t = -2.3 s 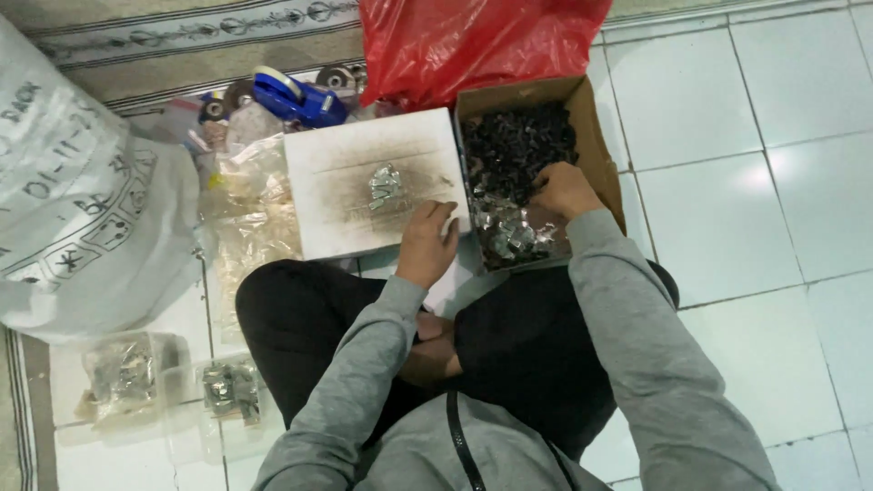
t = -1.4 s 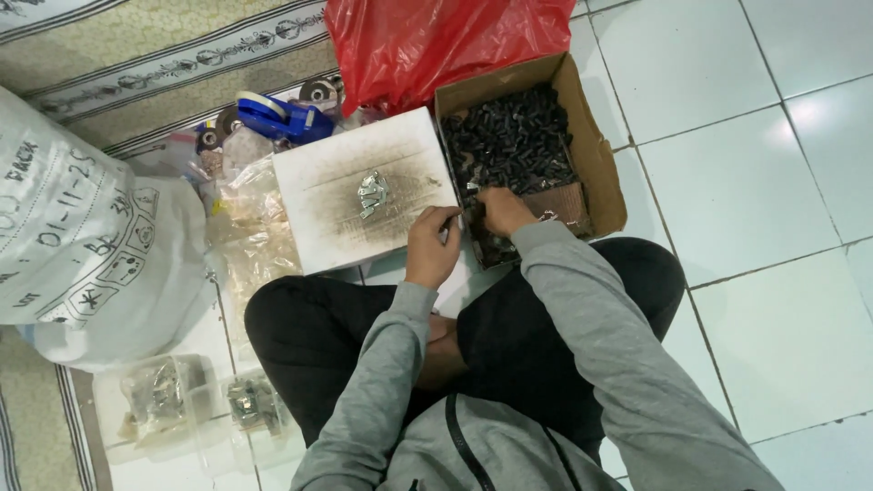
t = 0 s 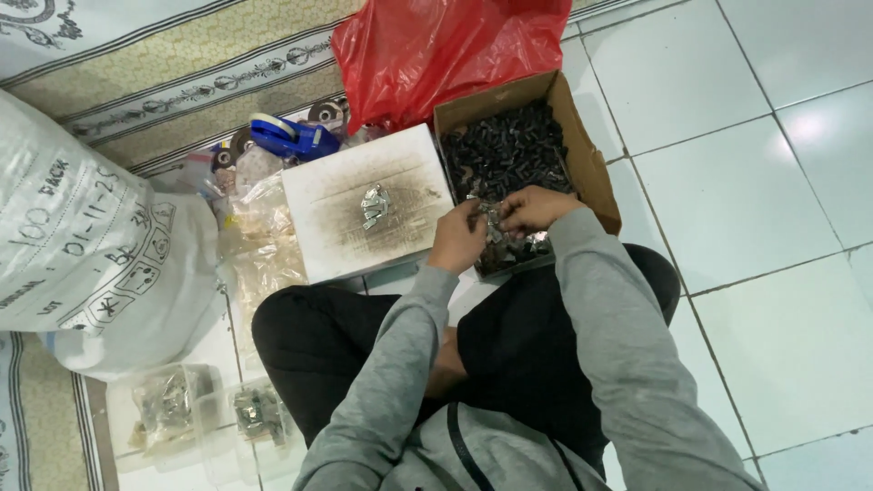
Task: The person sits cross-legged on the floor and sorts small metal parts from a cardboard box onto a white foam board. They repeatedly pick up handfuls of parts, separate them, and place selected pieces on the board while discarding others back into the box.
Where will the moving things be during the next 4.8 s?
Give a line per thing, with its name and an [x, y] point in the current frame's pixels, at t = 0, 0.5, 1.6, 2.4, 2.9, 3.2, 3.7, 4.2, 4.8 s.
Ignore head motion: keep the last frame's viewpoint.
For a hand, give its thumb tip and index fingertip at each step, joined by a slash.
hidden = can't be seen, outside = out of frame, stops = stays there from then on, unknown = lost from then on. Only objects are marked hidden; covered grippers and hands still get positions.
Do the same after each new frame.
pile of small silver metal clips: [375, 206] [375, 206] [375, 206] [362, 194] stops
handful of silver metal clips: [490, 213] [494, 216] [433, 199] [380, 183] hidden hidden hidden hidden hidden
left hand: [482, 215]/[477, 203] [490, 218]/[489, 211] [372, 206]/[371, 197] [365, 215]/[350, 190] [375, 214]/[343, 184] [378, 211]/[342, 185] [370, 219]/[355, 199] [353, 219]/[333, 205] [498, 210]/[498, 218]
right hand: [499, 227]/[502, 223] [505, 227]/[504, 218] [434, 210]/[434, 199] [383, 187]/[383, 177] [377, 182]/[372, 176] [375, 186]/[372, 178] [380, 201]/[372, 187] [441, 174]/[435, 160] [534, 202]/[531, 193]

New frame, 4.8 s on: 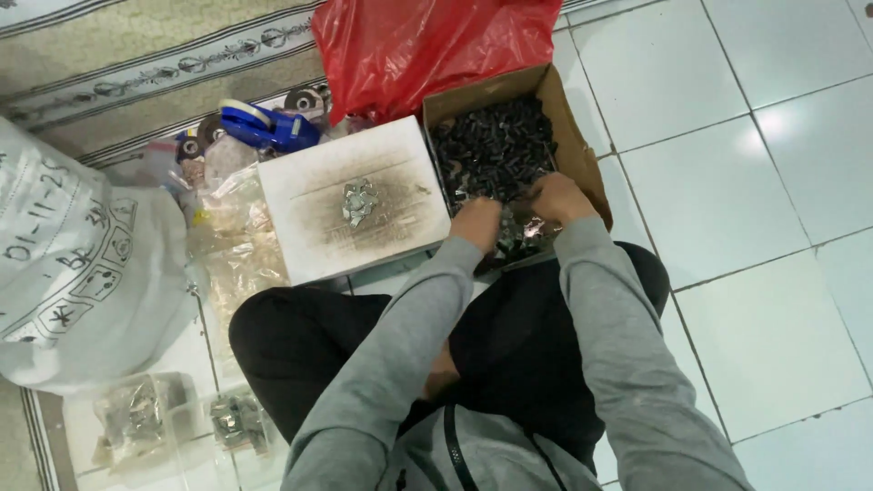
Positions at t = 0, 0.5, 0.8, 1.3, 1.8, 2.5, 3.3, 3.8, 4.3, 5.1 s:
left hand: [492, 218]/[492, 226] [499, 215]/[498, 206] [500, 208]/[497, 208] [501, 208]/[507, 200] [464, 192]/[461, 184] [327, 217]/[318, 203] [335, 223]/[322, 201] [349, 255]/[341, 235] [361, 274]/[351, 250] [370, 251]/[376, 242]
right hand: [529, 211]/[525, 201] [519, 204]/[522, 193] [519, 200]/[528, 191] [517, 201]/[530, 191] [513, 192]/[522, 183] [396, 211]/[394, 181] [386, 207]/[373, 179] [404, 281]/[379, 244] [488, 218]/[481, 192] [475, 230]/[470, 228]

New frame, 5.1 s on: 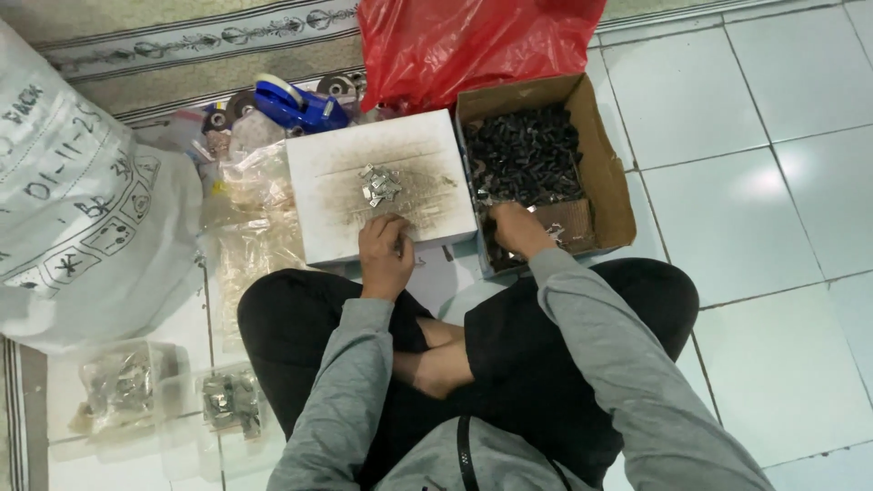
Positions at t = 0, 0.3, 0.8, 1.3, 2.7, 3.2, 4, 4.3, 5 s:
small clear plastic bag: hidden hidden hidden hidden hidden [245, 200] [404, 233] [403, 239] [405, 253]
left hand: [402, 234]/[409, 225] [401, 226]/[403, 218] [369, 214]/[356, 190] [365, 212]/[353, 188] [271, 187]/[268, 190] [256, 190]/[236, 189] [389, 243]/[393, 241] [387, 243]/[386, 241] [404, 246]/[405, 253]
right hand: [502, 228]/[497, 226] [504, 226]/[502, 221] [402, 183]/[402, 177] [400, 176]/[400, 164] [398, 188]/[398, 176] [396, 195]/[399, 180] [419, 223]/[420, 223] [421, 229]/[434, 201] [411, 255]/[408, 247]

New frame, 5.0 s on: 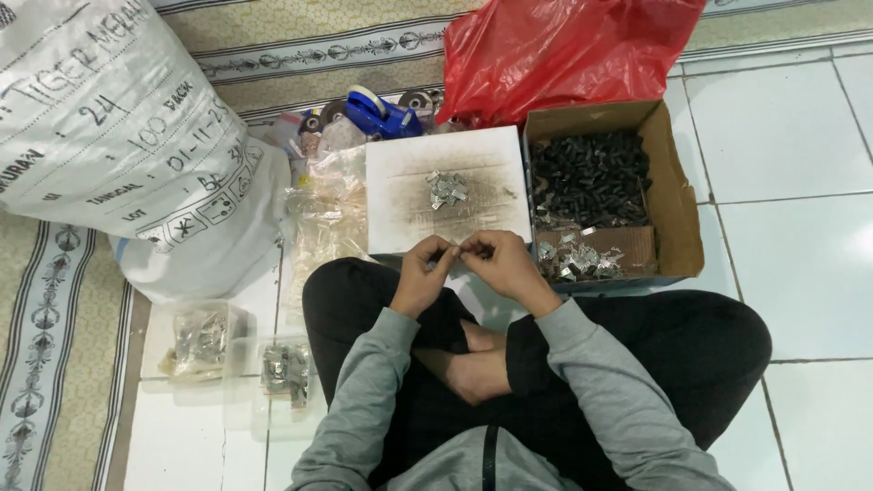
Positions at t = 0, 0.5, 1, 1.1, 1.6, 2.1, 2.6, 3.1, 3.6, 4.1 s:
pile of small silver metal clips: [446, 190] [446, 190] [446, 190] [446, 190] [446, 190] [446, 190] [437, 187] [440, 191] [415, 193] [415, 193]
small clear plastic bag: [457, 254] [461, 248] [463, 249] [464, 248] [468, 240] [402, 199] [399, 195] [410, 193] [416, 187] [395, 182]
left hand: [457, 247]/[458, 255] [459, 252]/[458, 258] [462, 250]/[460, 258] [462, 251]/[456, 257] [480, 255]/[471, 222] [421, 203]/[403, 178] [416, 198]/[400, 174] [424, 202]/[410, 176] [427, 198]/[412, 173] [407, 184]/[390, 164]
right hand: [462, 256]/[461, 248] [464, 258]/[465, 243] [473, 251]/[466, 243] [477, 244]/[470, 237] [478, 236]/[476, 230] [466, 223]/[478, 206] [443, 204]/[435, 185] [452, 182]/[448, 174] [425, 169]/[429, 156] [446, 166]/[447, 152]

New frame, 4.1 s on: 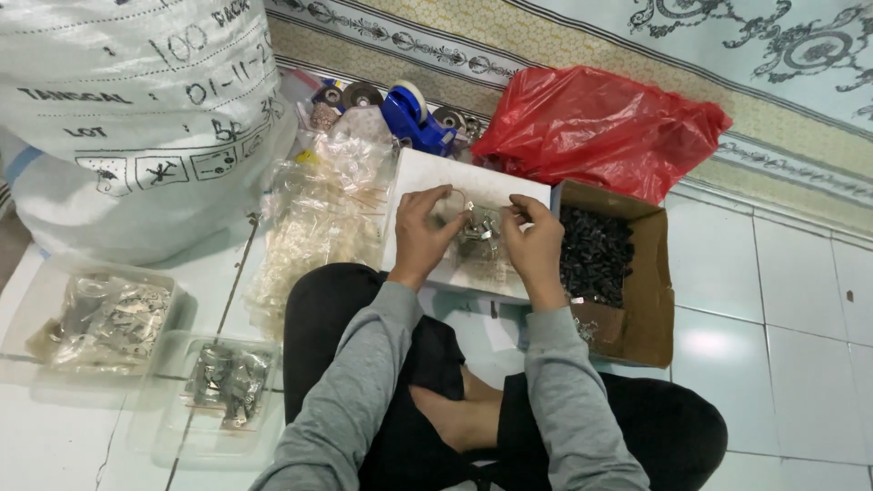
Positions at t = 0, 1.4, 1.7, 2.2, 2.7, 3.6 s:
right hand: [508, 211]/[511, 197] [486, 204]/[484, 197] [483, 244]/[499, 218] [485, 227]/[481, 222] [496, 197]/[498, 189] [484, 233]/[506, 213]

